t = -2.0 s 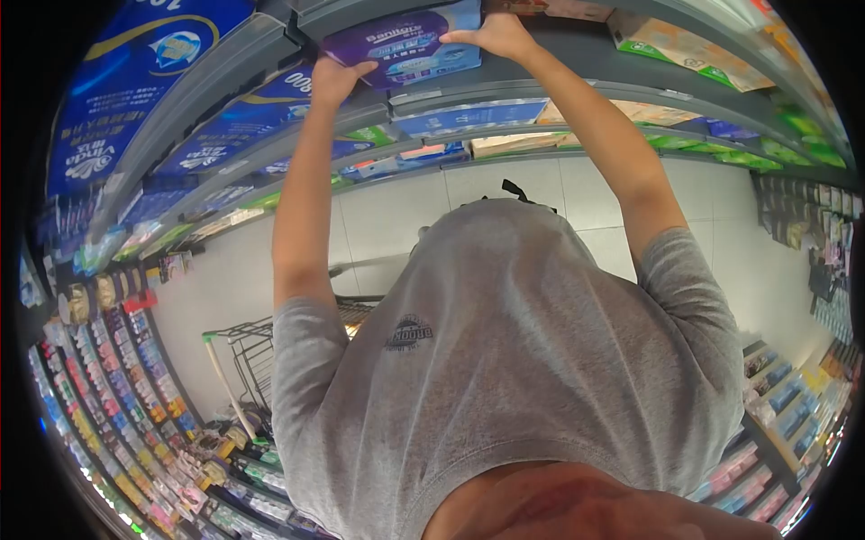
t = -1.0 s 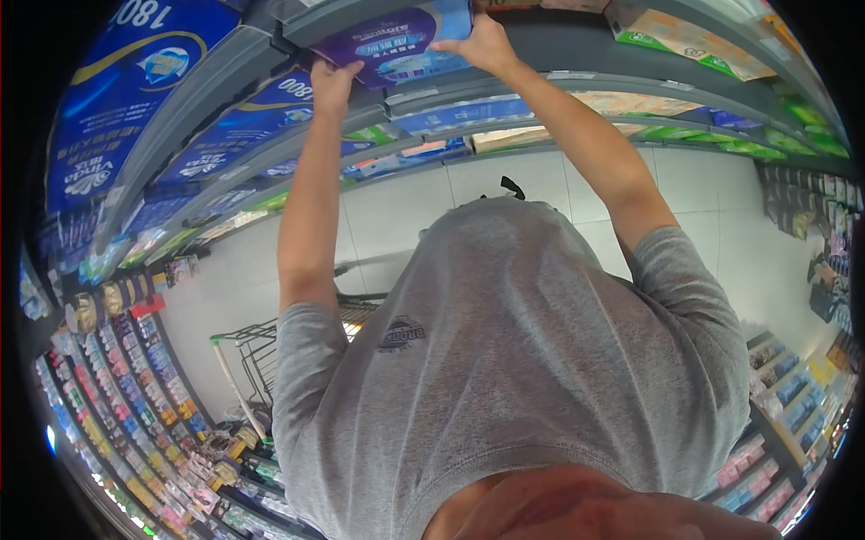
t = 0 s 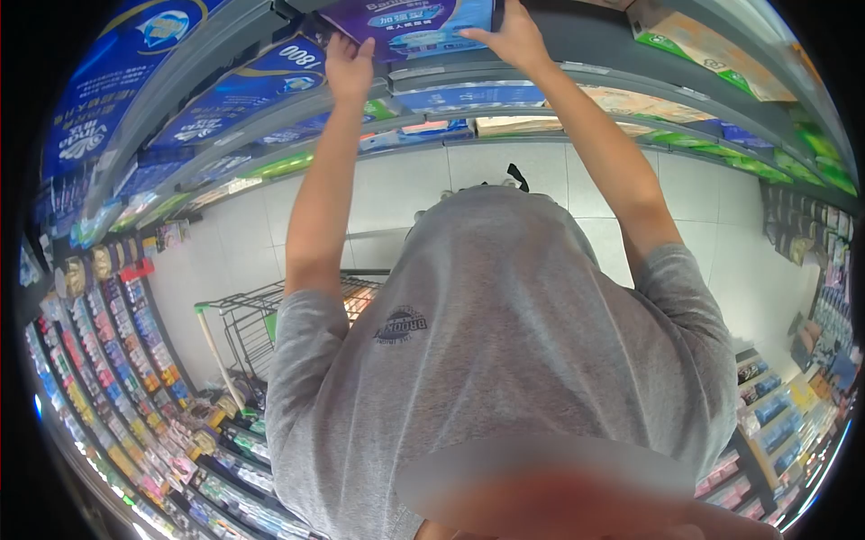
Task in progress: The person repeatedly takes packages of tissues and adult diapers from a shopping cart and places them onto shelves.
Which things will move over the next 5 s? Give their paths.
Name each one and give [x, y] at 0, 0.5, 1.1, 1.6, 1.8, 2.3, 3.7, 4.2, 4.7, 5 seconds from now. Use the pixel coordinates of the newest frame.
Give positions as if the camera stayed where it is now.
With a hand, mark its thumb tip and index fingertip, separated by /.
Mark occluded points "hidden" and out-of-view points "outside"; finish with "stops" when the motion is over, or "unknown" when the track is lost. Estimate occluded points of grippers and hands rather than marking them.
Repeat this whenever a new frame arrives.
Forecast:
pink Face tissue pack: hidden [398, 344] [398, 344] [398, 344] [398, 344] [398, 344] [393, 347] [404, 335] [395, 354] [373, 382]
wire shopping cart with green trim: [250, 331] [250, 331] [250, 331] [359, 446] [366, 452] [369, 441] [383, 352] stops
left hand: [373, 39]/[349, 28] [405, 265]/[400, 269] [435, 263]/[429, 258] [431, 369]/[433, 367] [428, 391]/[430, 387] [421, 400]/[423, 397] [387, 371]/[398, 372] [405, 361]/[412, 359] [391, 375]/[396, 371] [365, 412]/[369, 405]
right hand: [473, 33]/[501, 0] [584, 218]/[587, 219] [484, 146]/[484, 144] [517, 237]/[520, 235] [516, 261]/[519, 262] [408, 349]/[409, 343] [392, 337]/[398, 311] [393, 327]/[406, 308] [386, 347]/[400, 332] [365, 367]/[379, 351]

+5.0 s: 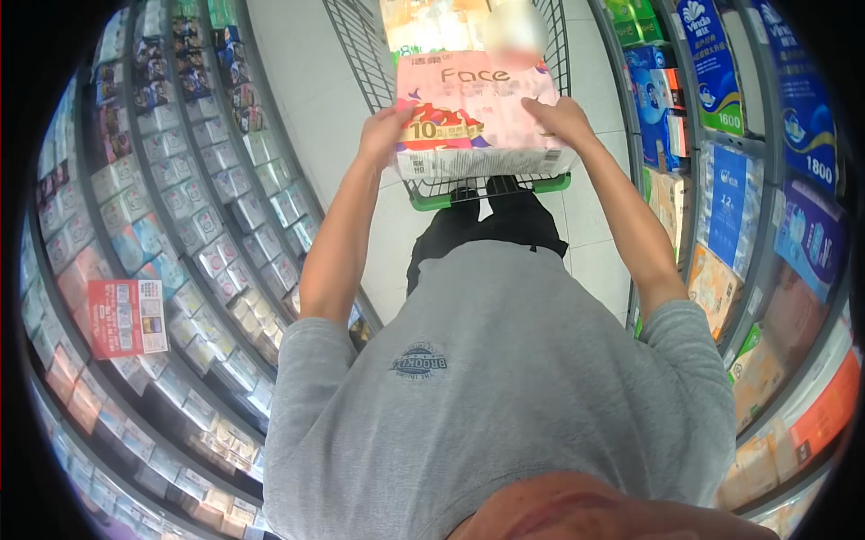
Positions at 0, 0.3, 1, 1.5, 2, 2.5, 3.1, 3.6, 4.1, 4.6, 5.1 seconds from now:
pink Face tissue pack: [477, 112] [469, 65] [526, 163] [666, 291] [659, 376] [714, 397] [774, 369] [764, 337] [765, 322] [779, 319] [782, 326]
left hand: [411, 108]/[414, 109] [370, 80]/[366, 62] [379, 140]/[408, 125] [623, 233]/[621, 211] [658, 362]/[663, 342] [729, 389]/[740, 367] [789, 344]/[801, 338] [781, 313]/[793, 310] [779, 292]/[790, 291] [786, 295]/[791, 290] [796, 314]/[807, 306]
right hand: [527, 106]/[545, 123] [545, 77]/[560, 84] [619, 227]/[608, 200] [678, 361]/[678, 329] [659, 410]/[656, 391] [694, 424]/[700, 412] [742, 390]/[748, 393] [744, 361]/[749, 364] [748, 347]/[753, 350] [759, 345]/[760, 345] [766, 343]/[764, 354]

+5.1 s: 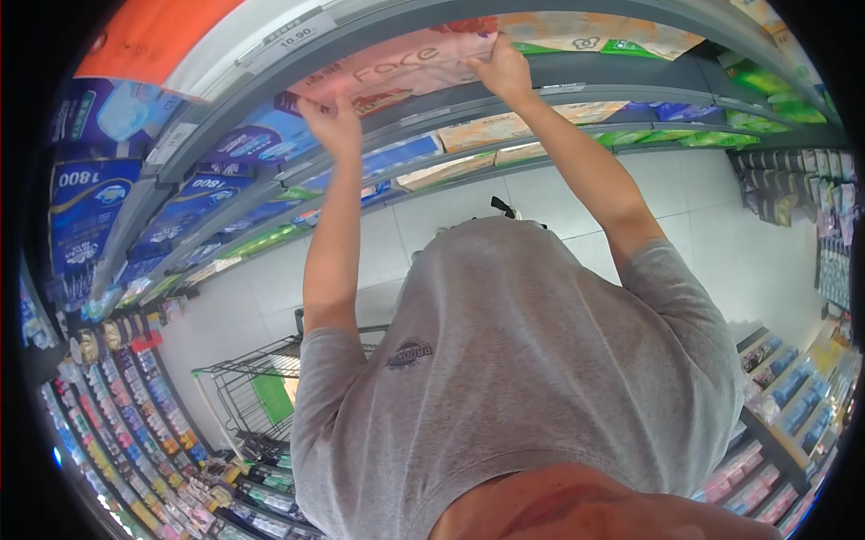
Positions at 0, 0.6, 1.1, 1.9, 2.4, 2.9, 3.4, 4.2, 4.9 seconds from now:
left hand: [341, 93]/[312, 85] [340, 76]/[341, 83] [331, 61]/[343, 69] [386, 295]/[387, 296] [381, 265]/[381, 266] [405, 322]/[407, 326] [426, 388]/[424, 391] [413, 420]/[408, 418] [407, 434]/[402, 431]
right hand: [464, 62]/[494, 42] [443, 48]/[472, 53] [444, 43]/[457, 47] [553, 236]/[559, 240] [475, 210]/[483, 208] [493, 271]/[499, 267] [566, 343]/[569, 339] [542, 340]/[545, 340] [448, 305]/[452, 301]

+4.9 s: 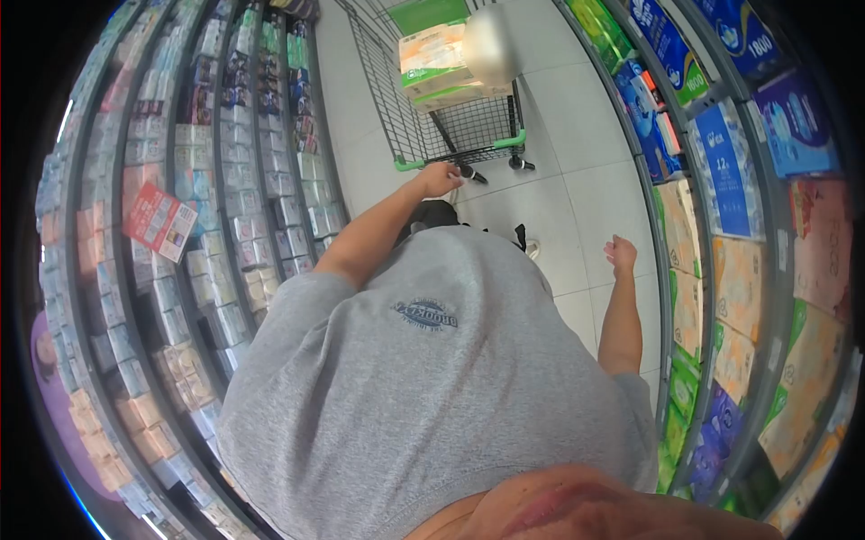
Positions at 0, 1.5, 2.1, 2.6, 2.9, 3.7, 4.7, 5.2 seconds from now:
cream and orange tissue pack: hidden [477, 37] [488, 46] [477, 33] [441, 5] [373, 17] [551, 234] [628, 512]
left hand: [462, 184]/[458, 175] [455, 41]/[450, 35] [480, 18]/[477, 21] [466, 4]/[467, 7] outside outside [491, 88]/[546, 116] [636, 386]/[657, 399]
right hand: [614, 235]/[611, 237] [475, 75]/[499, 79] [474, 68]/[493, 70] [469, 57]/[482, 57] [462, 28]/[481, 39] [453, 13]/[452, 20] [599, 424]/[609, 340] [593, 512]/[620, 490]

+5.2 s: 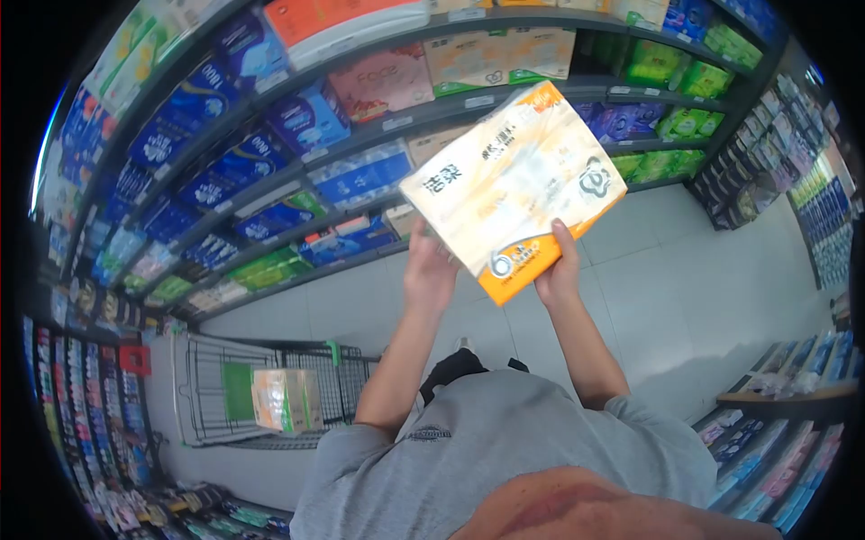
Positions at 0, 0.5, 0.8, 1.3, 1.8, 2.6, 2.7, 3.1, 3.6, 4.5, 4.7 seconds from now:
cream and orange tissue pack: [515, 189] [568, 150] [577, 86] [566, 6] outside outside outside outside outside [593, 13] [593, 13]
left hand: [402, 242]/[432, 218] [506, 96]/[513, 94] [536, 47]/[524, 33] [564, 2]/outside outside outside outside outside outside [547, 278]/[554, 281] [554, 264]/[556, 272]
right hand: [560, 222]/[547, 207] [622, 150]/[607, 142] [619, 70]/[620, 59] [625, 24]/outside outside outside outside outside outside [678, 254]/[678, 254] [650, 213]/[654, 215]

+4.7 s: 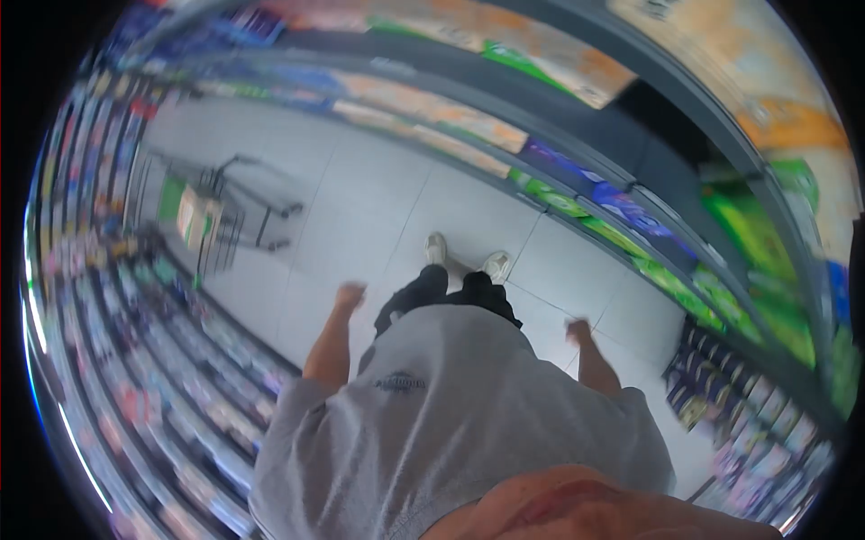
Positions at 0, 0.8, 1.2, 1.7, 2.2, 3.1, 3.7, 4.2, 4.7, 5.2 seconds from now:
cream and green tissue pack: [197, 219] [197, 219] [197, 219] [197, 219] [197, 219] [196, 214] [209, 211] [198, 220] [152, 202] [212, 200]
left hand: [364, 288]/[363, 293] [331, 369]/[332, 376] [282, 344]/[285, 346] [275, 357]/[280, 359] [213, 310]/[218, 311] [177, 238]/[180, 241] [187, 234]/[192, 236] [177, 247]/[182, 247] [126, 236]/[136, 227] [161, 212]/[171, 203]
right hand: [562, 325]/[564, 331] [493, 318]/[492, 311] [323, 241]/[328, 242] [338, 244]/[341, 245] [208, 201]/[213, 201] [196, 205]/[201, 200] [190, 204]/[198, 202] [167, 215]/[176, 204] [124, 213]/[133, 189] [168, 225]/[194, 221]

